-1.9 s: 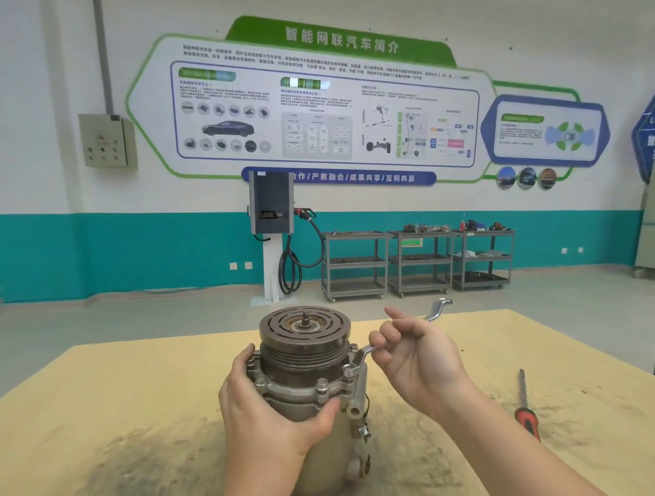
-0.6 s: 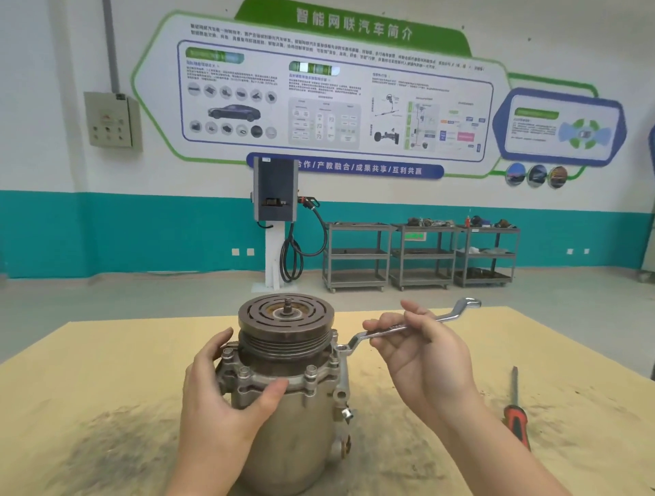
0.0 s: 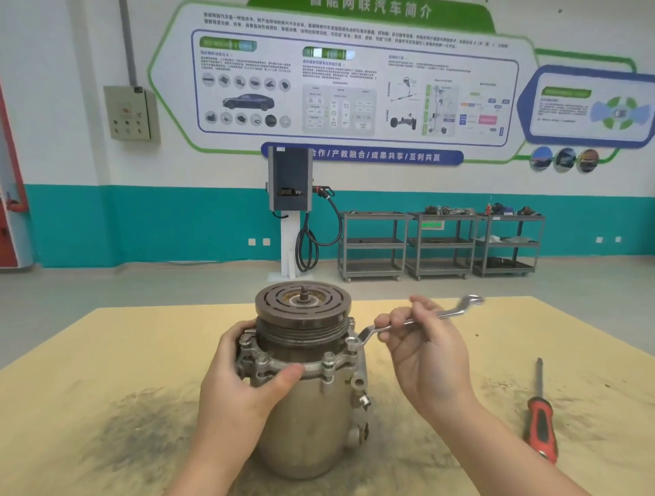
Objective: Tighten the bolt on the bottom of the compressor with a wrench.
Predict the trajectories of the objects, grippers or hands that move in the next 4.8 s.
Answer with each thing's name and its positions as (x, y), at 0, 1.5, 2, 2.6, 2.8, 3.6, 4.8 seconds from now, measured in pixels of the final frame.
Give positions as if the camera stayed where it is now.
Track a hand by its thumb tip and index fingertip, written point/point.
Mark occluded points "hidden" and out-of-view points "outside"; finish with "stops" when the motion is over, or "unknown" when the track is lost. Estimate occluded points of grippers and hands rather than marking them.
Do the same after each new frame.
silver offset ring wrench: (414, 320) (432, 343) (455, 330) (414, 328) (441, 362) (424, 321) (442, 352)
metal compressor with pulley: (303, 380) (301, 379) (299, 376) (301, 377) (301, 376) (306, 377) (315, 373)
left hand: (300, 375)/(266, 320) (329, 384)/(251, 318) (330, 379)/(230, 322) (335, 389)/(244, 320) (334, 391)/(245, 316) (349, 382)/(246, 323) (336, 376)/(239, 332)
right hand: (415, 303)/(412, 298) (424, 322)/(427, 317) (423, 301)/(420, 295) (410, 315)/(413, 303) (424, 331)/(420, 321) (417, 308)/(427, 288) (404, 322)/(367, 317)

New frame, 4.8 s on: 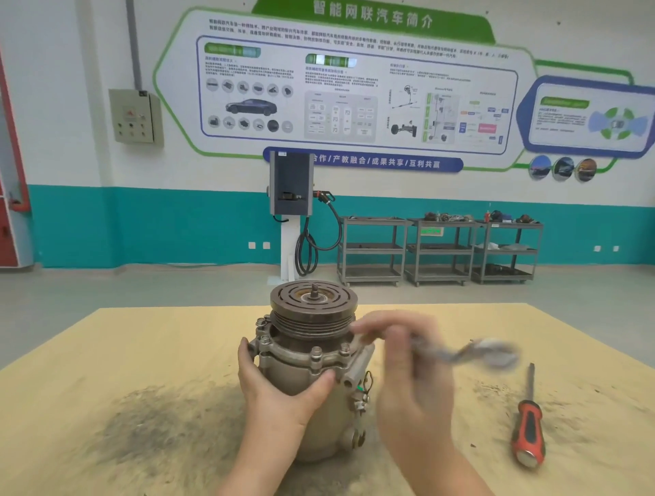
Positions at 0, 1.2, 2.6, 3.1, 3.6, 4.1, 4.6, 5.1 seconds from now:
silver offset ring wrench: (430, 350) (446, 333) (428, 333) (400, 411) (435, 329) (441, 346) (452, 341) (444, 342)
left hand: (333, 375)/(240, 332) (343, 374)/(242, 335) (341, 391)/(250, 333) (329, 400)/(258, 332) (330, 400)/(260, 335) stops
right hand: (395, 322)/(362, 318) (430, 317)/(432, 298) (428, 314)/(422, 304) (365, 355)/(347, 337) (426, 312)/(433, 295) (423, 319)/(420, 324) (422, 310)/(412, 313) (430, 313)/(418, 319)

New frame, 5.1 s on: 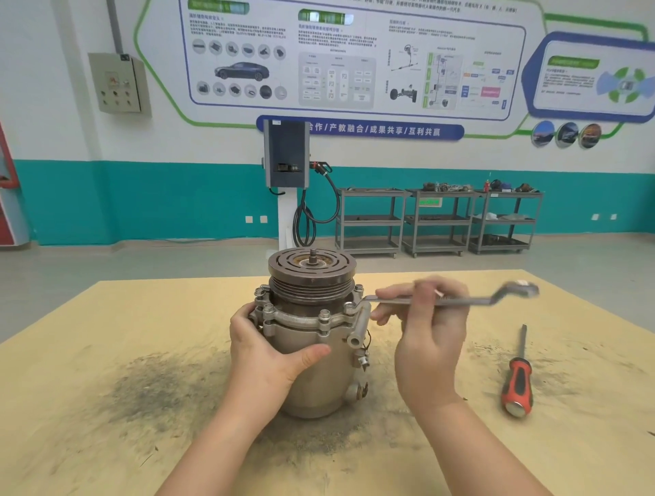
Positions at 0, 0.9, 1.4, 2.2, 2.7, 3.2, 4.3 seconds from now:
silver offset ring wrench: (440, 301) (413, 289) (428, 296) (257, 316) (412, 282) (404, 285) (424, 280)
left hand: (332, 355)/(262, 299) (331, 352)/(261, 298) (332, 354)/(260, 300) (319, 344)/(273, 301) (330, 351)/(243, 291) (332, 352)/(262, 294) (332, 356)/(260, 296)
right hand: (426, 274)/(414, 280) (408, 275)/(414, 264) (422, 281)/(422, 283) (278, 297)/(277, 296) (405, 279)/(413, 268) (395, 281)/(403, 268) (415, 267)/(424, 249)

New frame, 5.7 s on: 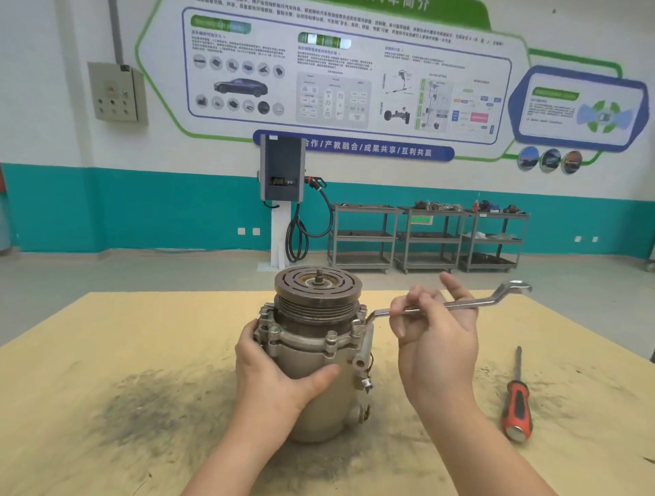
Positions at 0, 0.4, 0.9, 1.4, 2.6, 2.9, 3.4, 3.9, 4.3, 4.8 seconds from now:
silver offset ring wrench: (438, 307) (400, 308) (342, 400) (446, 312) (439, 346) (434, 316) (349, 382) (444, 318) (421, 313) (414, 297)
left hand: (338, 375)/(262, 312) (339, 380)/(268, 319) (337, 367)/(264, 323) (337, 379)/(267, 311) (338, 374)/(271, 315) (337, 376)/(266, 312) (332, 362)/(266, 315) (335, 376)/(262, 312) (355, 376)/(265, 326) (330, 360)/(259, 291)
right hand: (418, 298)/(439, 274) (390, 306)/(398, 289) (324, 364)/(325, 343) (408, 291)/(423, 266) (395, 310)/(376, 298) (427, 304)/(441, 283) (329, 340)/(324, 335) (429, 302)/(442, 279) (414, 300)/(412, 289) (413, 285)/(403, 275)

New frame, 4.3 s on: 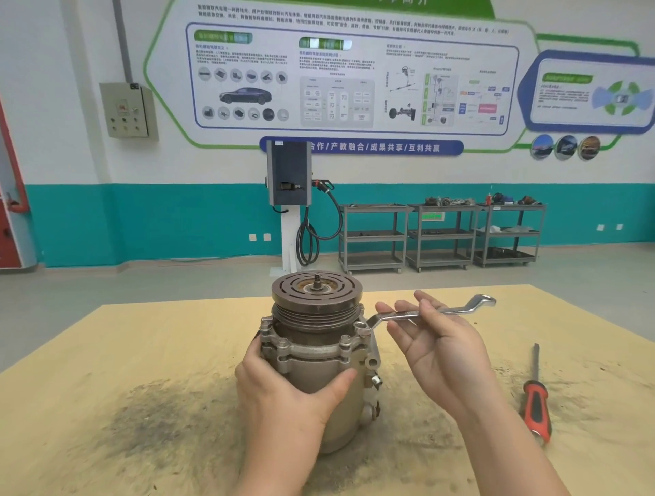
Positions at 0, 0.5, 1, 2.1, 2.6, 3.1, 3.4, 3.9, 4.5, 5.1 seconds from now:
silver offset ring wrench: (424, 313) (417, 297) (404, 297) (407, 296) (414, 298) (376, 407) (458, 282) (410, 301) (447, 328) (462, 321)
left hand: (356, 381)/(265, 332) (327, 366)/(257, 297) (274, 296)/(282, 294) (275, 309)/(285, 303) (280, 307)/(289, 301) (281, 307)/(288, 301) (274, 308)/(290, 299) (274, 310)/(284, 299) (278, 303)/(280, 297) (268, 310)/(281, 296)
right hand: (416, 300)/(413, 289) (415, 285)/(405, 274) (397, 284)/(390, 279) (401, 281)/(397, 287) (412, 283)/(406, 285) (352, 369)/(354, 355) (439, 270)/(441, 252) (404, 294)/(404, 285) (438, 315)/(440, 317) (427, 309)/(435, 296)

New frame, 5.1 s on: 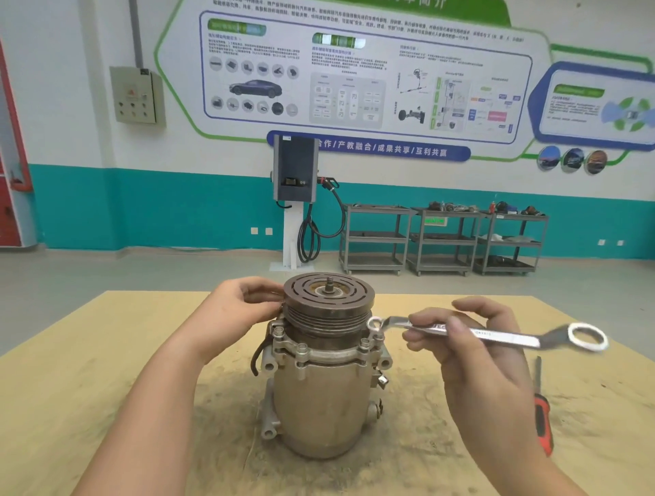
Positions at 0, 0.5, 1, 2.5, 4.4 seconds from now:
silver offset ring wrench: (481, 334) (434, 318) (461, 387) (458, 390) (472, 320)
left hand: (279, 308)/(293, 295) (324, 389)/(283, 307) (331, 394)/(259, 299) (324, 377)/(263, 305) (322, 373)/(264, 311)
right hand: (444, 319)/(454, 307) (427, 313)/(428, 302) (427, 351)/(419, 341) (424, 353)/(413, 344) (460, 303)/(470, 289)

